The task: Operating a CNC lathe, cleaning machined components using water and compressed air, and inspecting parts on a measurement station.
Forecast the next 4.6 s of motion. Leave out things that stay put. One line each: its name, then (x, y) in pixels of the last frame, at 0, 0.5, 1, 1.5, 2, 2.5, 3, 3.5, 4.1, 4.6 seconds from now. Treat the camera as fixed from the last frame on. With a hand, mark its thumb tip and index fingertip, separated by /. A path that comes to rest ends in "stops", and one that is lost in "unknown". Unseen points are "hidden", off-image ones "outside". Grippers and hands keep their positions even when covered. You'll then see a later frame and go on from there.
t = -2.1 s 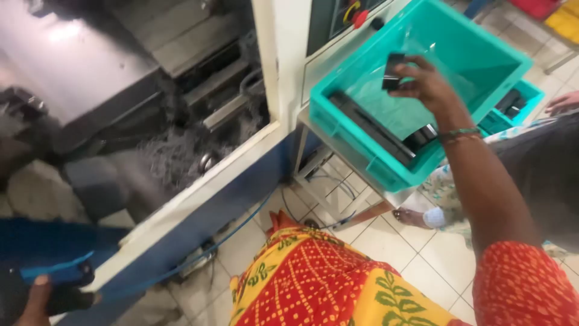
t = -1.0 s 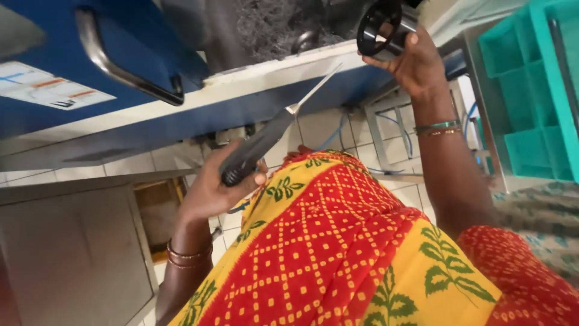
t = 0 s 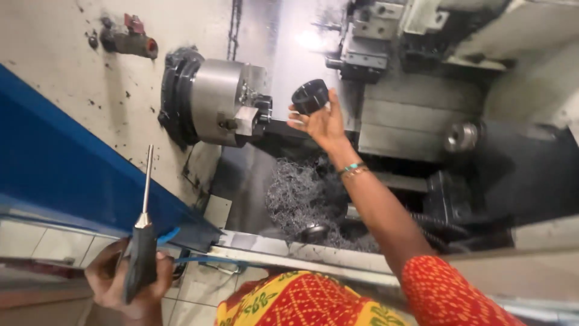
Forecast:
black metal ring: (310, 97) (266, 49) (271, 62) (271, 62) (290, 66) (348, 176) (373, 197) (372, 193) (382, 201) (379, 200)
black metal ring: (263, 109) (263, 109) (263, 100) (261, 101) (279, 106) (329, 207) (352, 222) (352, 219) (360, 227) (357, 225)
air blow gun with blue hose: (140, 254) (141, 247) (146, 254) (146, 255) (168, 288) (228, 106) (283, 150) (303, 166) (301, 149) (305, 150)
left hand: (159, 249)/(139, 249) (161, 240)/(142, 237) (162, 246)/(143, 233) (170, 253)/(150, 241) (216, 265)/(216, 253) (248, 109)/(236, 121) (305, 162)/(282, 160) (318, 188)/(301, 175) (312, 170)/(297, 159) (320, 169)/(298, 154)
right hand: (334, 90)/(298, 96) (292, 48)/(258, 58) (294, 54)/(259, 66) (295, 53)/(260, 62) (312, 59)/(279, 69) (372, 170)/(342, 167) (399, 190)/(366, 186) (397, 188)/(366, 190) (406, 195)/(372, 192) (404, 194)/(372, 189)

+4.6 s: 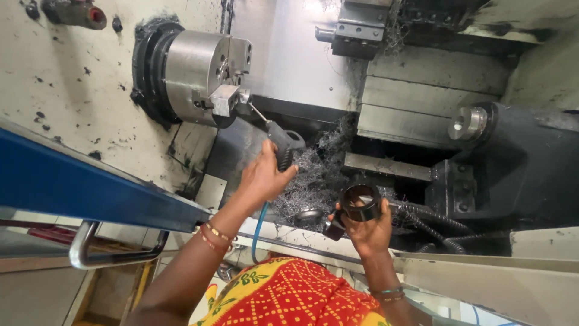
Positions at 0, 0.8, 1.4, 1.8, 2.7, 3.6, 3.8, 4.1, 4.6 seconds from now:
black metal ring: (361, 203) (363, 203) (365, 204) (364, 205) (305, 134) (243, 82) stops
black metal ring: (336, 226) (337, 227) (338, 228) (337, 229) (298, 168) (259, 108) (260, 111) (261, 113) (266, 116)
air blow gun with blue hose: (281, 143) (288, 139) (287, 140) (287, 136) (189, 276) (83, 274) (81, 273) (85, 273) (76, 266)
left hand: (296, 166)/(274, 148) (304, 162)/(286, 150) (304, 165)/(283, 150) (301, 162)/(280, 146) (193, 299)/(186, 250) (100, 259)/(109, 258) (101, 258)/(110, 256) (103, 253)/(110, 257) (102, 248)/(94, 247)
right hand: (389, 199)/(355, 190) (393, 202)/(352, 194) (393, 203)/(357, 193) (391, 203)/(357, 193) (321, 130)/(300, 130) (245, 83)/(244, 76) (243, 84)/(245, 76) (241, 85)/(247, 75) (239, 84)/(249, 79)

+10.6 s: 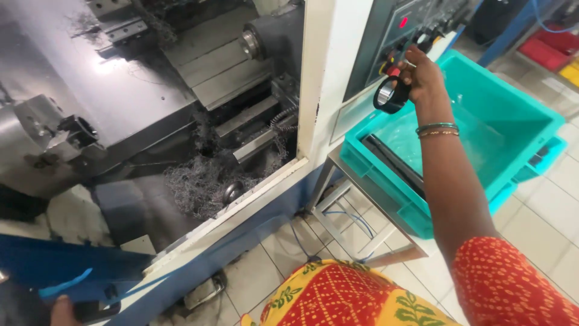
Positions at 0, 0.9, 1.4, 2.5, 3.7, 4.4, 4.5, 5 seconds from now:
black metal ring: (391, 94) (354, 228) (352, 236) (236, 291) (264, 298) (220, 263) (212, 267) (214, 276)
air blow gun with blue hose: (59, 299) (103, 207) (271, 155) (166, 316) (286, 245) (314, 238) (314, 250) (312, 243)
blue sliding lathe door with window: (54, 270) outside (41, 148) (146, 127) stops
left hand: (75, 301)/(27, 302) (120, 213)/(100, 211) (273, 167)/(264, 152) (188, 317)/(184, 300) (288, 286)/(300, 246) (214, 239)/(218, 240) (208, 242)/(213, 235) (211, 246)/(215, 238)
right hand: (410, 55)/(409, 45) (337, 201)/(323, 205) (329, 208)/(315, 211) (209, 293)/(200, 297) (293, 275)/(287, 240) (321, 260)/(315, 243) (324, 266)/(315, 248) (326, 259)/(320, 245)

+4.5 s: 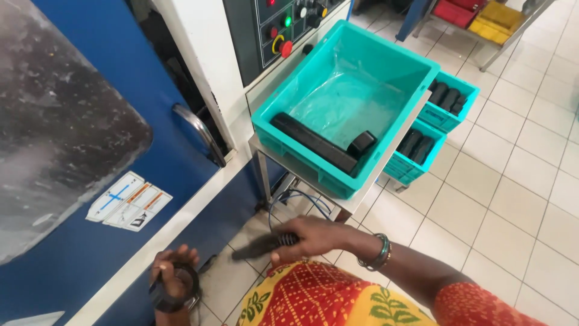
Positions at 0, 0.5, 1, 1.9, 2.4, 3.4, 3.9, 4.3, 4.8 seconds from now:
black metal ring: (174, 288) (176, 297) (174, 290) (176, 279) (168, 270) (162, 253) (164, 258) (180, 308) outside
air blow gun with blue hose: (264, 245) (262, 239) (263, 233) (261, 243) (270, 232) (269, 241) (273, 229) (308, 163) (313, 134)
left hand: (165, 263)/(170, 255) (168, 267)/(171, 257) (168, 259)/(168, 252) (155, 259)/(171, 251) (166, 239)/(165, 229) (158, 249)/(156, 244) (164, 247)/(155, 236) (197, 293)/(176, 287) outside
right hand: (274, 259)/(268, 243) (275, 251)/(272, 239) (271, 247)/(267, 236) (274, 253)/(273, 246) (283, 245)/(282, 237) (285, 254)/(277, 242) (285, 242)/(291, 239) (306, 186)/(303, 166) (303, 167)/(326, 138)

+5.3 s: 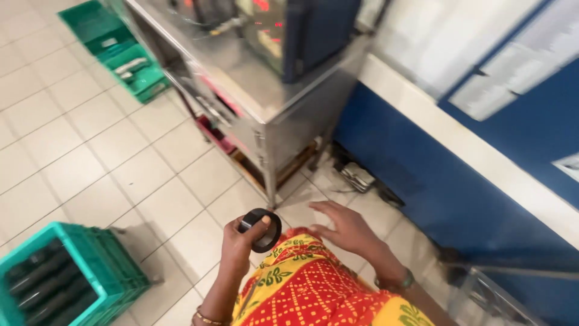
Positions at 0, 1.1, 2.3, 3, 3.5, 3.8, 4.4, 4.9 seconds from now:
black metal ring: (260, 230) (176, 85) outside outside outside outside outside outside
left hand: (266, 220)/(267, 216) (175, 90)/(182, 120) (228, 15)/(235, 28) (224, 14)/(230, 29) (225, 14)/(229, 28) outside outside (212, 7)/outside
right hand: (310, 230)/(310, 203) (158, 97)/(190, 63) outside outside outside outside/(258, 7) outside outside

